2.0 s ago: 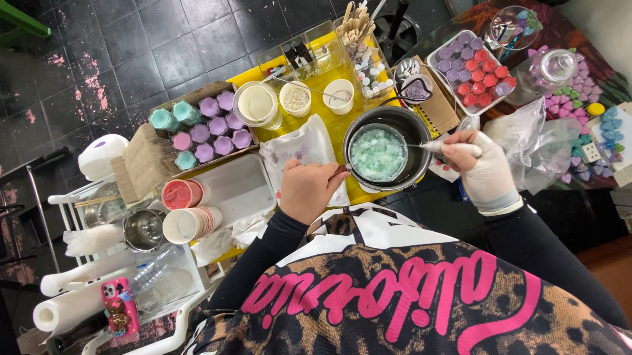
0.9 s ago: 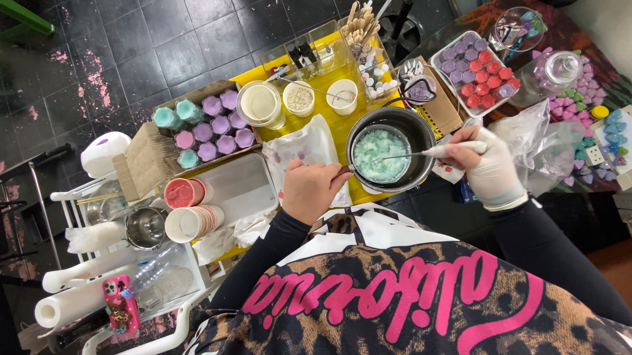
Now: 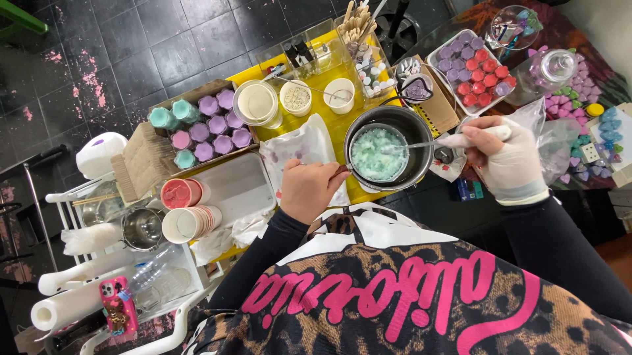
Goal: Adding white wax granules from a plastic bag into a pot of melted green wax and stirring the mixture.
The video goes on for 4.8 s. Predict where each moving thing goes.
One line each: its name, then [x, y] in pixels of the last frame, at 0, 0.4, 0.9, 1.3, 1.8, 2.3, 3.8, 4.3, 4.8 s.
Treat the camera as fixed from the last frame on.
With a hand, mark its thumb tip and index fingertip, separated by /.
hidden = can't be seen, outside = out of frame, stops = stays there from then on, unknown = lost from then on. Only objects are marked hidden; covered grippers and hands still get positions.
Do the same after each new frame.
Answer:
white-handled metal stirring utensil: [446, 141] [436, 164] [454, 160] [446, 135] [446, 165] [438, 141] [419, 175] [422, 158] [405, 181]
right hand: [474, 129]/[470, 127] [447, 154]/[454, 158] [471, 148]/[476, 153] [459, 133]/[459, 129] [464, 159]/[464, 163] [450, 136]/[451, 134] [419, 168]/[422, 173] [412, 160]/[419, 155] [391, 183]/[400, 179]

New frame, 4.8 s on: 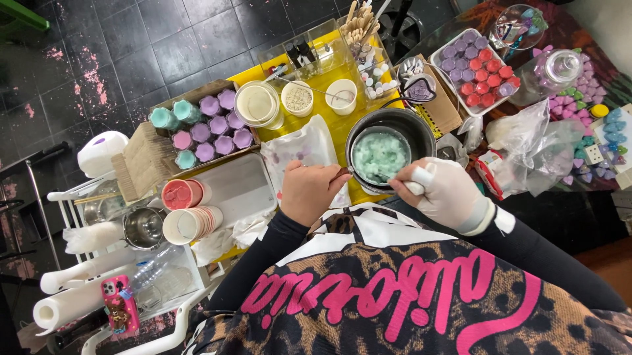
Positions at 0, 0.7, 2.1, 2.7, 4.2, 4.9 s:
white-handled metal stirring utensil: [407, 182] [405, 153] [417, 162] [415, 161] [395, 155] [410, 164]
right hand: [393, 185]/[402, 181] [392, 153]/[405, 152] [403, 165]/[411, 160] [402, 162]/[415, 161] [381, 160]/[388, 153] [397, 164]/[409, 168]

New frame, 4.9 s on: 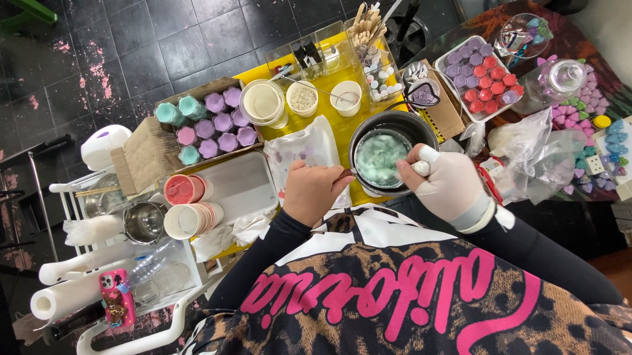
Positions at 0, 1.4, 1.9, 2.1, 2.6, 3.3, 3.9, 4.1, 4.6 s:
white-handled metal stirring utensil: [412, 167] [394, 189] [414, 137] [399, 149] [410, 151] [423, 171] [430, 168] [427, 169] [422, 164]
right hand: [399, 166]/[411, 170] [402, 193]/[385, 195] [409, 146]/[415, 134] [399, 152]/[396, 142] [410, 155]/[407, 149] [415, 166]/[423, 168] [420, 166]/[429, 163] [417, 166]/[428, 168] [414, 159]/[423, 157]

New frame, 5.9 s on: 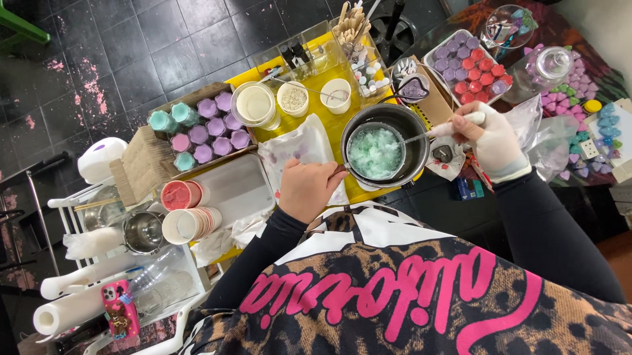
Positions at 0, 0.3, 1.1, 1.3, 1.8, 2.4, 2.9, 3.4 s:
white-handled metal stirring utensil: [439, 131] [438, 149] [437, 160] [428, 144] [381, 150] [353, 167] stops
left hand: [346, 174]/[335, 178] [346, 175]/[334, 178] [347, 174]/[335, 178] [346, 175]/[334, 177] [373, 182]/[367, 140] [348, 175]/[355, 155] stops
right hand: [456, 116]/[455, 122] [456, 133]/[452, 138] [458, 149]/[454, 151] [441, 141]/[446, 134] [371, 165]/[371, 153] [413, 144]/[408, 111] [418, 153]/[411, 122] [412, 179]/[416, 148]

